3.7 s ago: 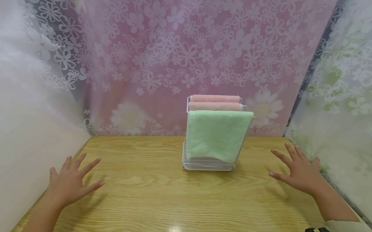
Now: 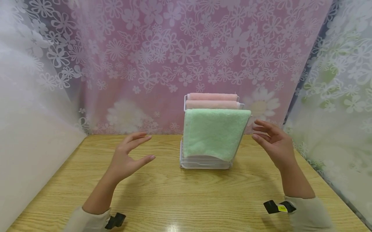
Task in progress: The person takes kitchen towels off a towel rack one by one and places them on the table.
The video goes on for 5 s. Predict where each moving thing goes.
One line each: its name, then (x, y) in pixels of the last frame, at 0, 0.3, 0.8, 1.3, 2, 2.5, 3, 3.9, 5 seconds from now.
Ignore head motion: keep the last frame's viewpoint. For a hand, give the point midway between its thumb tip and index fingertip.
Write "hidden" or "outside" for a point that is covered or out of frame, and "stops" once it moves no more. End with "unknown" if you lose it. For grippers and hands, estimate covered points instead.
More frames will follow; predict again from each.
left hand: (156, 147) (161, 147) (170, 146) (178, 146) (188, 138) (195, 131) (202, 122) (215, 114) (228, 115)
right hand: (258, 129) (258, 126) (254, 118) (253, 116) stops

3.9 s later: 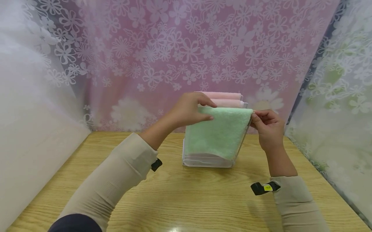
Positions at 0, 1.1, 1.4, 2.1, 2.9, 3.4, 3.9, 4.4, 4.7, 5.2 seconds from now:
light green towel: (217, 131) (218, 131) (218, 132) (218, 128) (215, 126) (212, 129) (209, 130) (206, 129) (204, 129) (199, 129)
left hand: (219, 113) (232, 114) (233, 114) (233, 108) (228, 107) (224, 110) (216, 109) (206, 111) (202, 111) (193, 112)

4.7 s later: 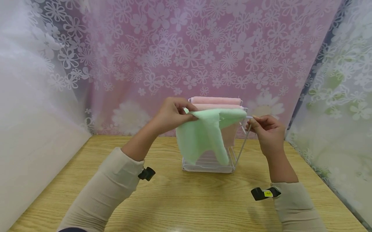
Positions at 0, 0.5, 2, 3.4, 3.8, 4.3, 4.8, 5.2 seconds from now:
light green towel: (204, 133) (198, 133) (182, 135) (148, 140) (147, 146) (146, 154) (151, 168) (156, 163)
left hand: (202, 115) (193, 116) (166, 121) (139, 119) (141, 125) (146, 132) (155, 143) (159, 142)

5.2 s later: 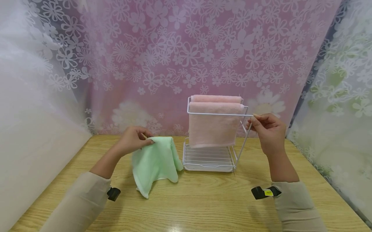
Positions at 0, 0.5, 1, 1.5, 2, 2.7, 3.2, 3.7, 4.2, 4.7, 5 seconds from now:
light green towel: (156, 162) (157, 157) (157, 152) (159, 152) stops
left hand: (158, 141) (160, 136) (161, 134) (162, 134) (162, 133) (165, 129) stops

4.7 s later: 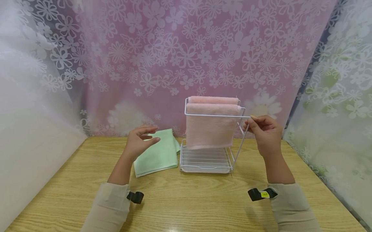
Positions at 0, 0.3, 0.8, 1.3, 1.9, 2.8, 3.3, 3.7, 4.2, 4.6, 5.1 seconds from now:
left hand: (163, 133) (164, 133) (166, 132) (169, 130) (174, 126) (184, 119) (191, 115) (196, 113) (200, 111) (207, 109) (212, 107)

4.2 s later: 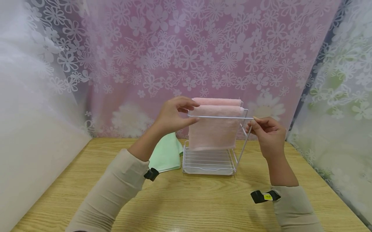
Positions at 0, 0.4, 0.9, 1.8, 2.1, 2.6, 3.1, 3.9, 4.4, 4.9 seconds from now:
left hand: (202, 112) (209, 110) (214, 108) (221, 106) (223, 107) (225, 108) (226, 110) (225, 109) (225, 107) (226, 104)

